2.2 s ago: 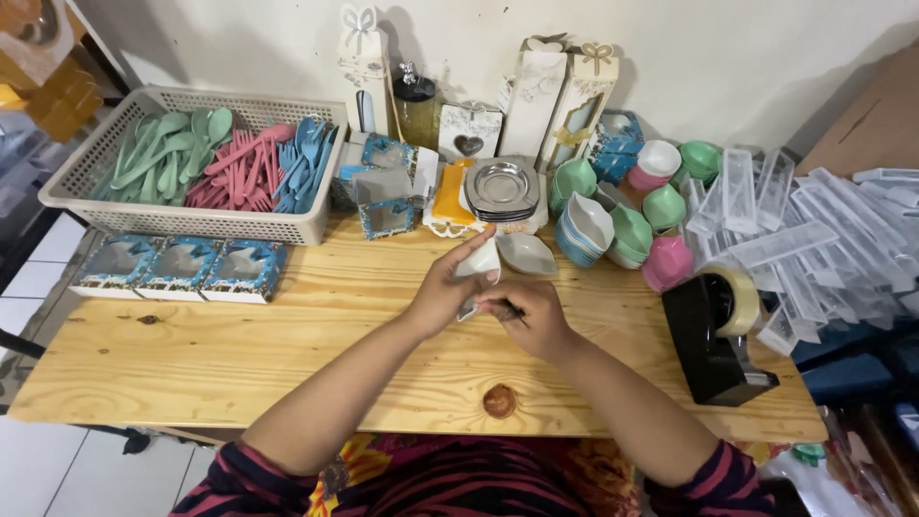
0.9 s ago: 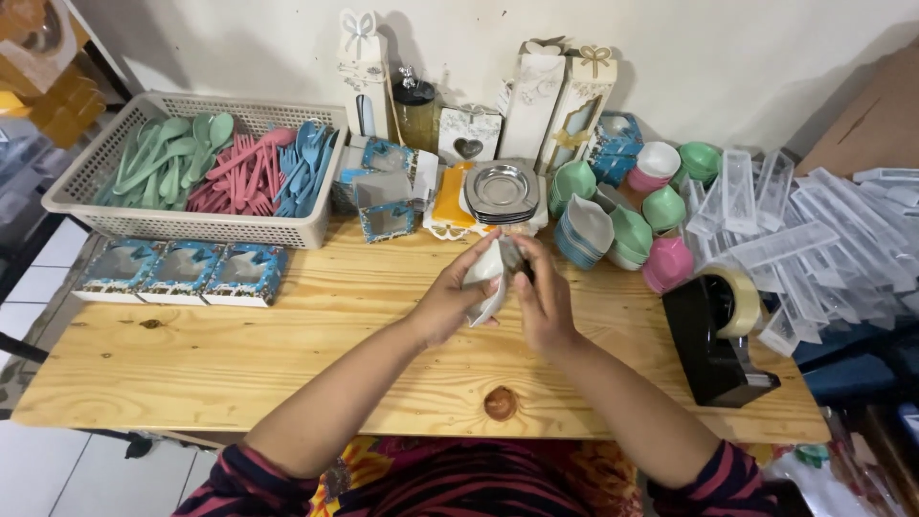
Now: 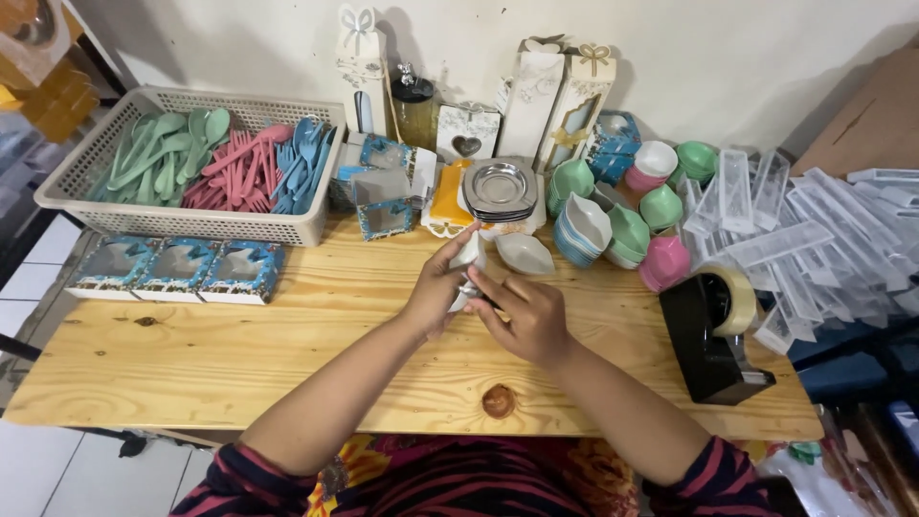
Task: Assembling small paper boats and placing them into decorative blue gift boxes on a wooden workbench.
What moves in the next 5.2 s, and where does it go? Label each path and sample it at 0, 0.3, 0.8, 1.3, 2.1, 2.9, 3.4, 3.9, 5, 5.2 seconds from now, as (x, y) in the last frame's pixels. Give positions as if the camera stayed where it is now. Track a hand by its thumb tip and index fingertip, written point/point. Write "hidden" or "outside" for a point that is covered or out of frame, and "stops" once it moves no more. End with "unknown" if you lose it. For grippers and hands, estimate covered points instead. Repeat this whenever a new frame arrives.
white leaf-shaped dish: (468, 267) (466, 267) (459, 261) (457, 259) (457, 260) (455, 257) (471, 273) (474, 273) (482, 290) (484, 290)
black thread snips: (481, 294) (494, 283) (482, 296) (482, 295) (489, 290) (481, 297) (483, 291) (476, 310) (516, 275) (515, 260)
left hand: (472, 277)/(478, 225) (475, 266)/(475, 218) (469, 257)/(464, 216) (472, 251)/(462, 205) (460, 245)/(451, 208) (465, 246)/(452, 201) (475, 273)/(480, 235) (476, 274)/(485, 237) (487, 293)/(488, 264) (491, 292)/(490, 267)
right hand: (475, 301)/(469, 274) (483, 282)/(480, 256) (482, 301)/(474, 275) (478, 300)/(469, 272) (486, 291)/(477, 270) (479, 301)/(469, 277) (482, 300)/(474, 272) (474, 312)/(466, 288) (510, 276)/(501, 251) (516, 271)/(508, 242)

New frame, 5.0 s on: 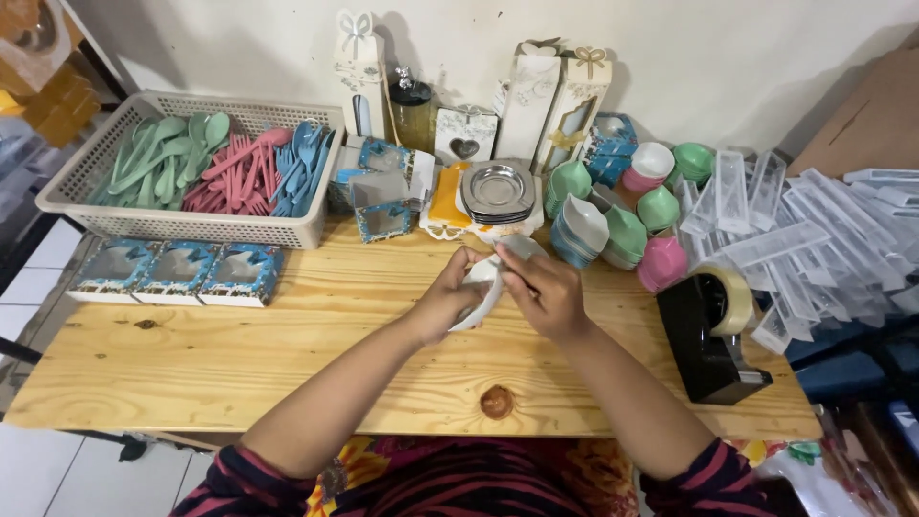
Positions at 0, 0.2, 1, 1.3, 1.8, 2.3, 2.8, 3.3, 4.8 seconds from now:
white leaf-shaped dish: (481, 292) (482, 291) (469, 271) (473, 273) (478, 307) (475, 292) (476, 297) (476, 296) (471, 280)
black thread snips: (514, 276) (513, 261) (488, 363) (506, 318) (518, 317) (503, 326) (492, 336) (504, 323) (506, 280)
left hand: (485, 294)/(487, 265) (490, 293)/(488, 268) (479, 267)/(466, 246) (483, 271)/(471, 249) (494, 301)/(492, 286) (483, 293)/(480, 276) (482, 299)/(481, 284) (483, 298)/(481, 282) (475, 270)/(487, 246)
right hand: (508, 277)/(499, 252) (514, 272)/(506, 243) (465, 349)/(457, 338) (479, 304)/(474, 300) (484, 293)/(480, 298) (482, 298)/(477, 293) (486, 299)/(486, 302) (481, 296)/(474, 284) (499, 285)/(492, 251)

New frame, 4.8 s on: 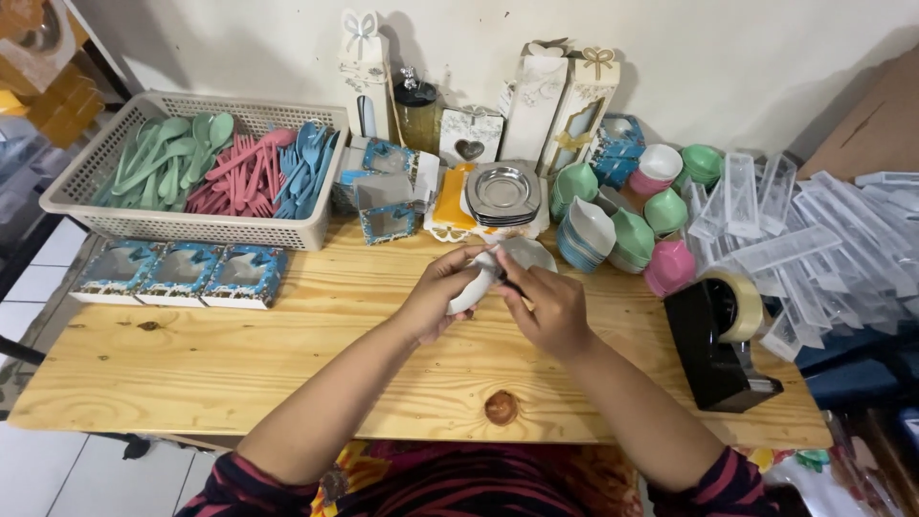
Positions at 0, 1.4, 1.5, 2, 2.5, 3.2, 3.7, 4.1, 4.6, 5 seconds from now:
black thread snips: (511, 284) (512, 276) (514, 276) (509, 280) (507, 283) (510, 288) (512, 289) (509, 284) (509, 284) (531, 290)
left hand: (480, 274)/(492, 249) (496, 283)/(499, 254) (499, 288)/(501, 256) (490, 284)/(489, 269) (492, 286)/(490, 274) (496, 286)/(493, 279) (497, 289)/(493, 280) (498, 289)/(496, 279) (499, 288)/(497, 278) (495, 275)/(493, 263)
right hand: (504, 289)/(497, 255) (516, 284)/(496, 248) (517, 284)/(493, 247) (511, 284)/(490, 256) (518, 288)/(493, 264) (521, 297)/(495, 263) (525, 295)/(497, 263) (524, 293)/(496, 266) (523, 294)/(498, 264) (498, 294)/(499, 268)

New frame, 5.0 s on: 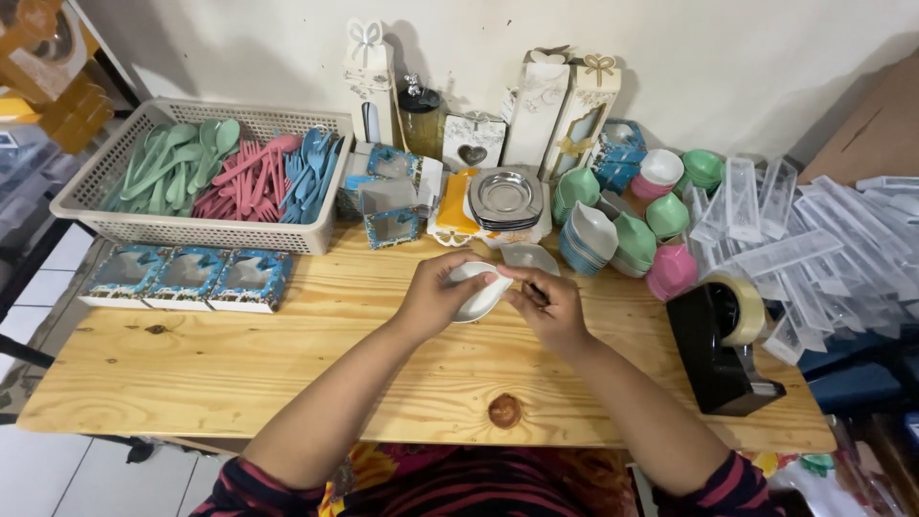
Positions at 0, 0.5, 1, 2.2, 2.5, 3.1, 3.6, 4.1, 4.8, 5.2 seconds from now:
white leaf-shaped dish: (481, 289) (481, 290) (480, 290) (486, 273) (486, 276) (494, 289) (494, 296) (499, 301) stops
black thread snips: (534, 293) (531, 287) (538, 288) (532, 262) (516, 272) (536, 264) (519, 286) (523, 294) stops
left hand: (498, 277)/(496, 266) (498, 277)/(496, 267) (491, 277)/(492, 267) (505, 313)/(499, 246) (506, 319)/(505, 243) (507, 328)/(510, 255) (506, 332)/(512, 259) (509, 336)/(518, 262) (512, 340)/(521, 273) (511, 338)/(522, 270)
right hand: (501, 296)/(502, 271) (501, 293)/(503, 263) (501, 292)/(505, 272) (539, 271)/(527, 249) (519, 283)/(504, 243) (545, 279)/(529, 245) (528, 298)/(504, 261) (534, 302)/(504, 266) stops

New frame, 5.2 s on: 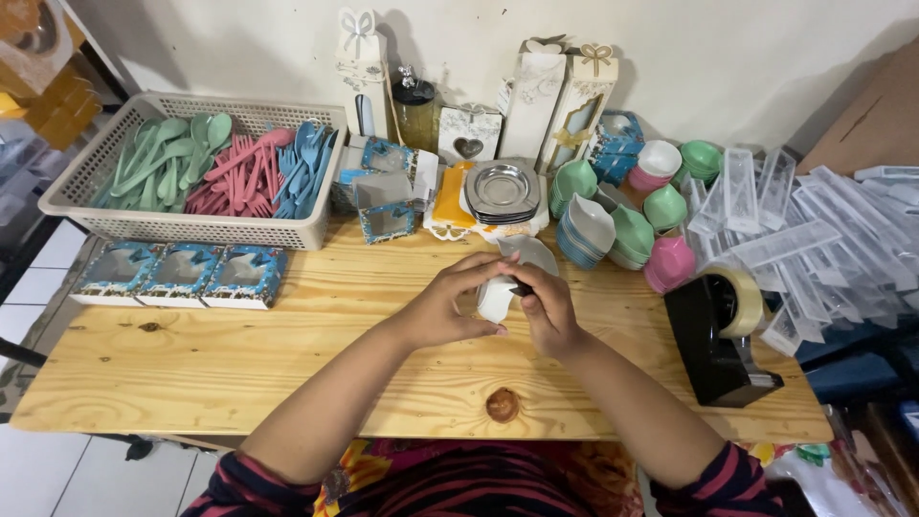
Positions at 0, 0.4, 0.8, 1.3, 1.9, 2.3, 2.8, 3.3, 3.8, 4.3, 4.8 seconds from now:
white leaf-shaped dish: (495, 297) (477, 265) (442, 258) (465, 279) (464, 291) (499, 280) (495, 277) (503, 272) (497, 266) (490, 263) (460, 312)
black thread snips: (521, 289) (526, 249) (480, 294) (488, 297) (503, 301) stops
left hand: (508, 333)/(518, 265) (484, 300)/(489, 233) (439, 237)/(456, 230) (449, 246)/(472, 247) (437, 240)/(462, 262) (484, 263)/(497, 248) (469, 265)/(462, 268) (477, 286)/(480, 273) (466, 263)/(453, 278) (394, 213)/(349, 192) (404, 226)/(348, 208)
right hand: (531, 293)/(497, 264) (532, 258)/(515, 236) (486, 304)/(483, 280) (482, 286)/(483, 304) (472, 314)/(492, 323) (526, 261)/(508, 254) (519, 271)/(510, 246) (533, 264)/(514, 237) (529, 270)/(518, 252) (519, 280)/(508, 250) (495, 315)/(477, 292)

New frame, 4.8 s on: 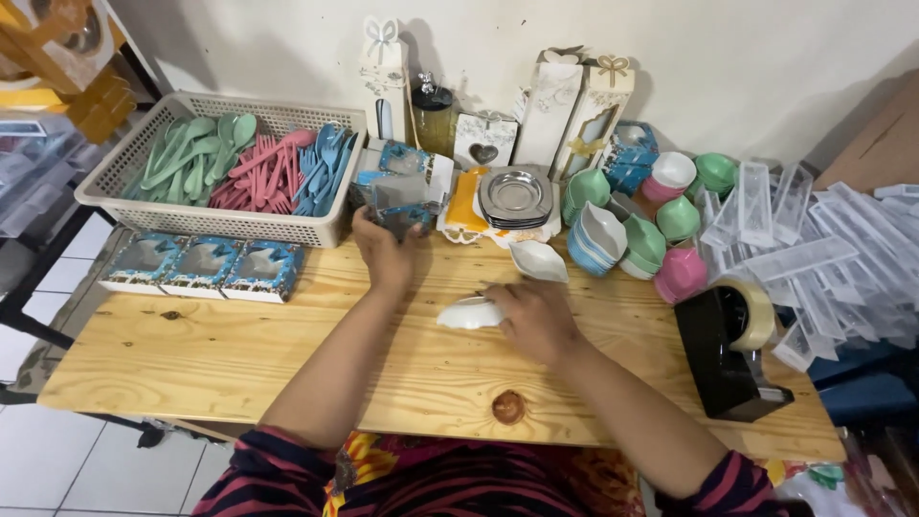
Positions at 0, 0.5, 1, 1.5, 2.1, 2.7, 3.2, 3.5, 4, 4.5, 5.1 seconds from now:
white leaf-shaped dish: (471, 313) (584, 242) (568, 254) (548, 253) (530, 261) (517, 275) (512, 277) (504, 279) (501, 283) (505, 281) (510, 277)
blue window gift box: (398, 214) (467, 240) (488, 268) (501, 278) (511, 277) (513, 278) (511, 272) (506, 273) (503, 276) (505, 274) (512, 271)
left hand: (419, 227)/(365, 208) (459, 234)/(438, 213) (485, 262)/(467, 229) (493, 271)/(487, 234) (493, 268)/(499, 243) (493, 278)/(488, 257) (489, 269)/(484, 252) (484, 270)/(479, 250) (483, 289)/(472, 261) (489, 280)/(477, 245) (488, 272)/(489, 243)
right hand: (505, 318)/(489, 295) (584, 267)/(603, 230) (561, 246)/(582, 224) (553, 249)/(576, 237) (562, 251)/(567, 244) (543, 252)/(546, 251) (544, 251)/(543, 247) (521, 271)/(531, 249) (517, 283)/(539, 242) (521, 274)/(527, 252) (533, 263)/(535, 247)

